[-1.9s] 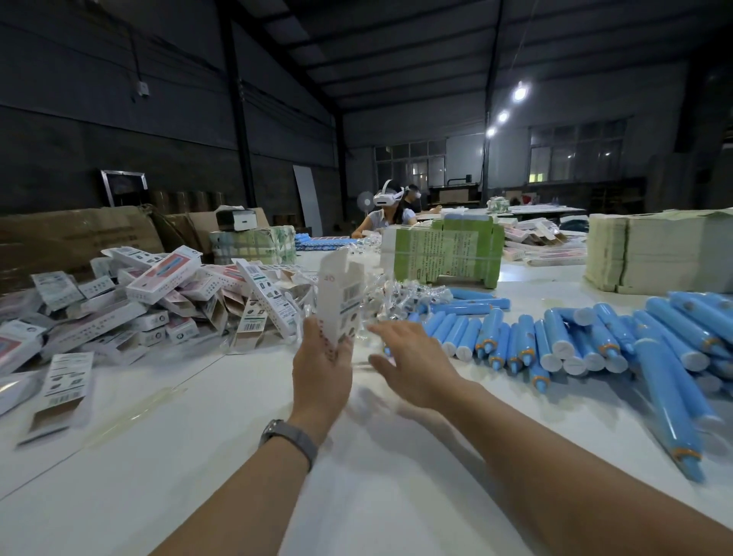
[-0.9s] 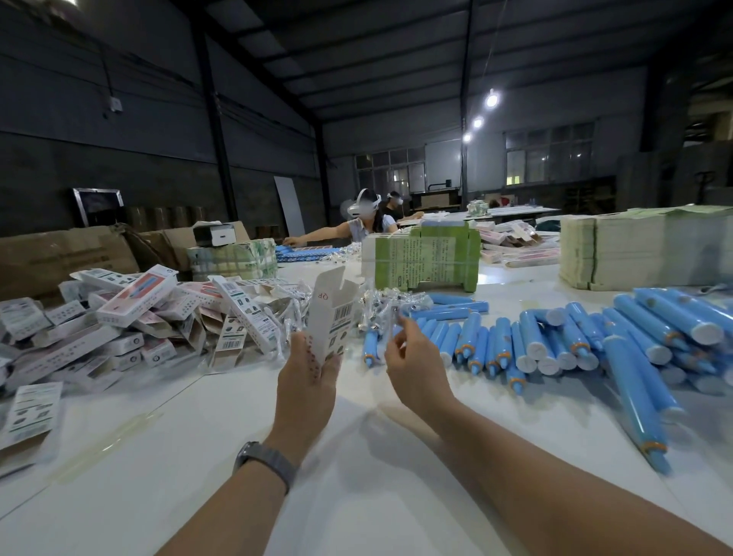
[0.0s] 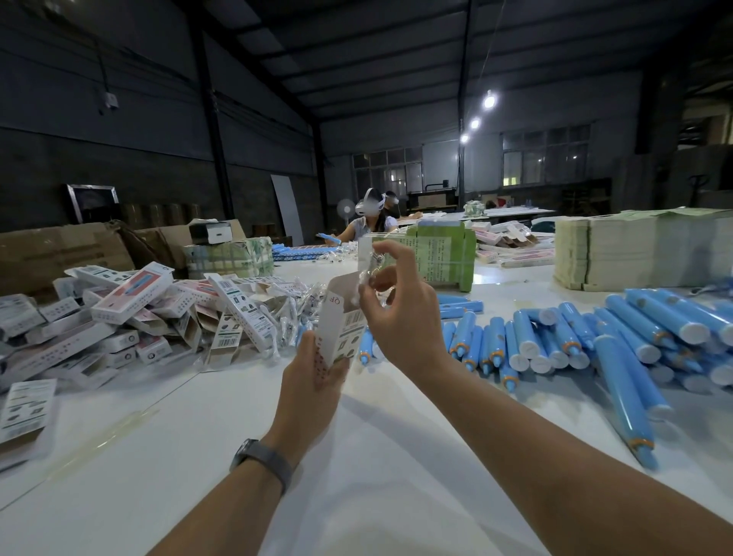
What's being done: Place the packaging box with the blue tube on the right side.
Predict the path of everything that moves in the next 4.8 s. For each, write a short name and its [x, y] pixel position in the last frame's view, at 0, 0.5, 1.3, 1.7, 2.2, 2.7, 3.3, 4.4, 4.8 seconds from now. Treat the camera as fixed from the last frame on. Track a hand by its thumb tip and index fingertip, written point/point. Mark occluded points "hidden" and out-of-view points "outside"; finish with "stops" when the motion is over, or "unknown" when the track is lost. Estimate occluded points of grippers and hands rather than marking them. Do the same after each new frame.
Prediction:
white printed packaging box: [340, 329] [343, 342] [338, 364] stops
small clear-wrapped brush head: [369, 273] [366, 294] hidden hidden hidden hidden hidden hidden hidden
left hand: [341, 360]/[330, 345] [351, 364]/[350, 339] [324, 323]/[326, 297] [319, 323]/[321, 298] [319, 320]/[315, 295] [317, 327]/[324, 297] [320, 322]/[320, 294] [330, 323]/[317, 286] [329, 325]/[313, 288]
right hand: [360, 285]/[373, 247] [357, 301]/[356, 280] [334, 305]/[350, 282] [332, 306]/[339, 305] [326, 307]/[336, 285] [317, 307]/[320, 305] [323, 304]/[311, 300] [321, 292]/[310, 291] [317, 291]/[305, 292]

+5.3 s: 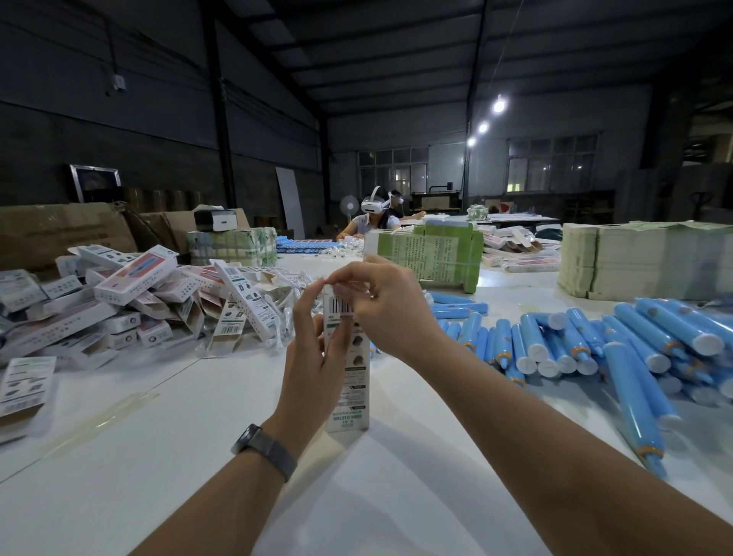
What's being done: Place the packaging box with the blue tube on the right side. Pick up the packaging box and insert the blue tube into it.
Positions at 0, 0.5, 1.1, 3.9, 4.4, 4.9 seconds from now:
left hand: [350, 321]/[332, 276] [371, 355]/[328, 283] [374, 358]/[330, 276] unknown

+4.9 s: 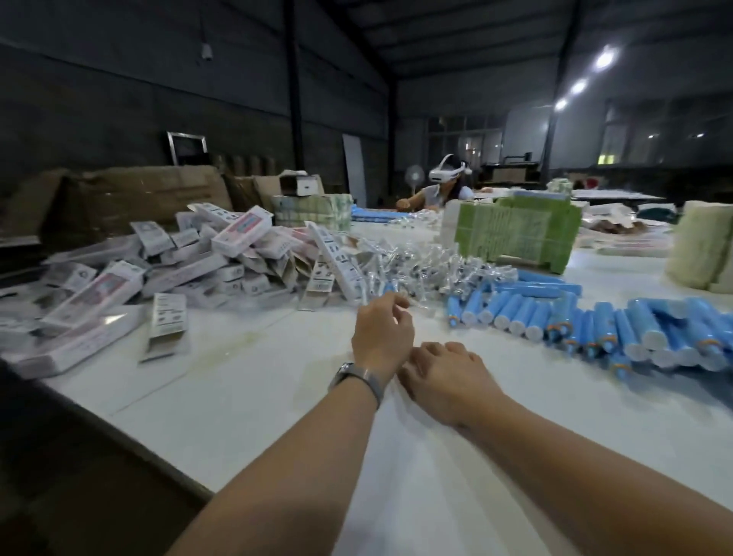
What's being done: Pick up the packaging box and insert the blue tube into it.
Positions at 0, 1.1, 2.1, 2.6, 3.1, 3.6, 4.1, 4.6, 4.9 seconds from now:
white printed packaging box: [338, 263] [369, 260] [450, 306] [472, 297] [458, 309] [469, 318] [450, 313] [471, 315] [477, 314]
blue tube: hidden hidden hidden hidden hidden [568, 304] [539, 284] [506, 191] [491, 210]
left hand: [396, 312]/[407, 306] [385, 286]/[343, 267] [425, 300]/[451, 305] [479, 329]/[453, 297] [472, 333]/[439, 300] [463, 303]/[462, 289] [444, 299]/[437, 298] [470, 303]/[449, 301] [473, 304]/[454, 303]
right hand: [403, 362]/[412, 362] [406, 366]/[414, 360] [430, 330]/[463, 278] [478, 300]/[456, 304] [560, 344]/[550, 329] [565, 334]/[554, 317] [532, 245]/[544, 250] [527, 120]/[526, 137] [490, 145]/[520, 133]

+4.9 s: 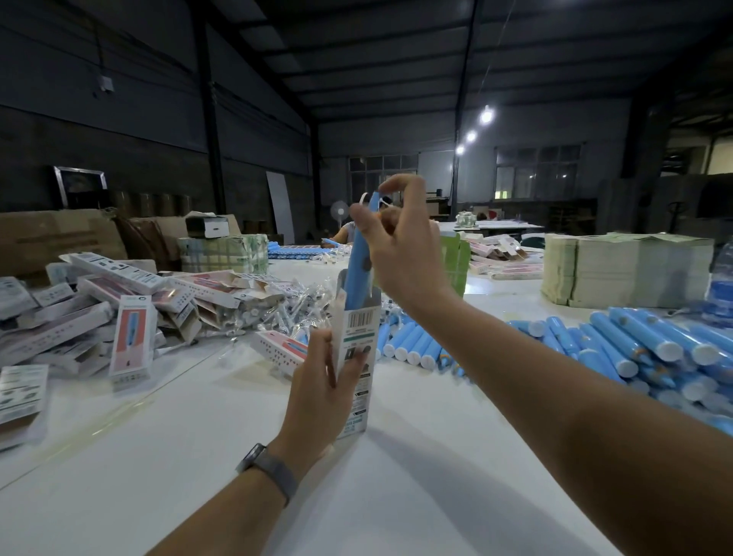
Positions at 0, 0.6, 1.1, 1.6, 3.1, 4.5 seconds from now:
white printed packaging box: [356, 361] [329, 342] [281, 321] [303, 327] [346, 365] [346, 366]
blue tube: [361, 261] hidden hidden [300, 304] hidden hidden
small clear-wrapped brush head: hidden hidden [334, 341] [337, 285] hidden hidden
left hand: [360, 348]/[343, 349] [333, 339]/[316, 341] [289, 329]/[272, 330] [312, 335]/[294, 335] [356, 348]/[328, 293] [340, 328]/[339, 302]
right hand: [352, 206]/[378, 195] [329, 290]/[332, 298] [339, 349]/[328, 342] [342, 267]/[338, 264] [351, 317]/[357, 287] [345, 298]/[349, 309]

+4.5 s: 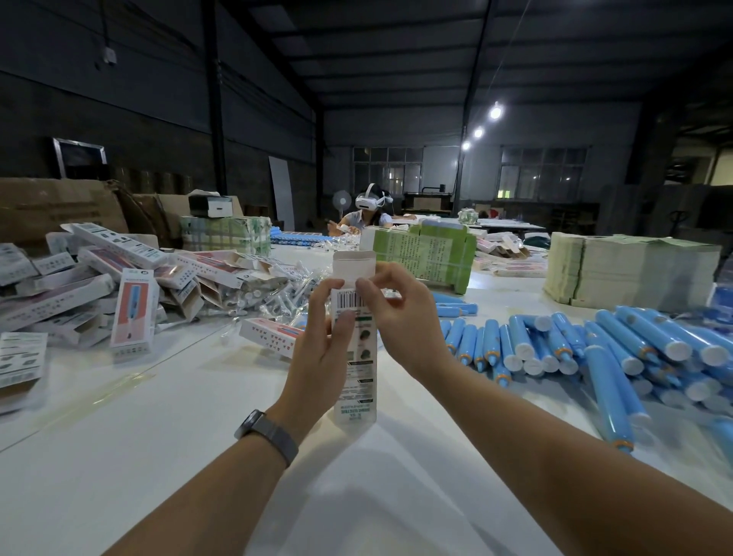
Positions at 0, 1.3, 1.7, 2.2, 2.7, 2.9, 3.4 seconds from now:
left hand: [352, 308]/[353, 282] [349, 314]/[349, 284] [347, 319]/[344, 281] [351, 318]/[347, 281] [349, 315]/[343, 271] [352, 312]/[341, 270] [356, 315]/[349, 279]
right hand: [358, 279]/[362, 290] [357, 280]/[356, 290] [347, 290]/[345, 290] [348, 287]/[341, 287] [346, 271]/[336, 279] [344, 271]/[334, 280] [344, 275]/[340, 287]

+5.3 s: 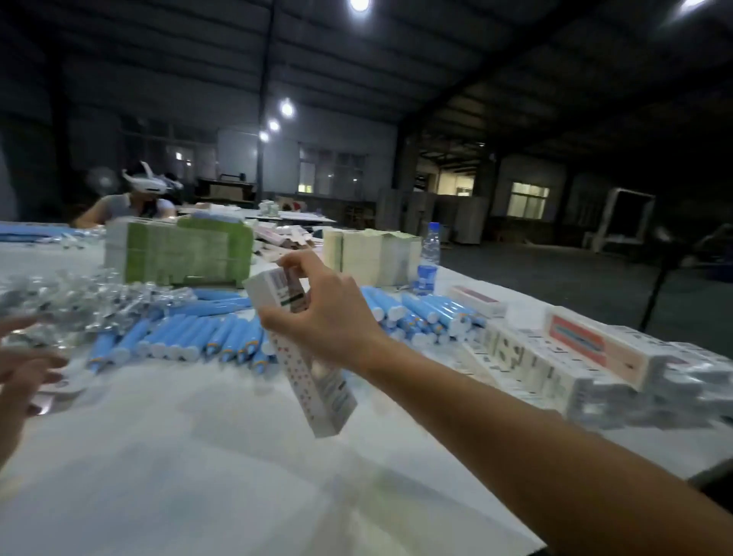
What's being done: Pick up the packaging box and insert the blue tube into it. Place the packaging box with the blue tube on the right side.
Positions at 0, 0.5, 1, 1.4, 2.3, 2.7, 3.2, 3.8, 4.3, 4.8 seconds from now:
white printed packaging box: outside outside outside outside [36, 321] [20, 358] [55, 351] [49, 349] [61, 349] [65, 348]
blue tube: hidden hidden [120, 344] [120, 344] [120, 344] [120, 344] [116, 339] [121, 339] [80, 216] [34, 225]

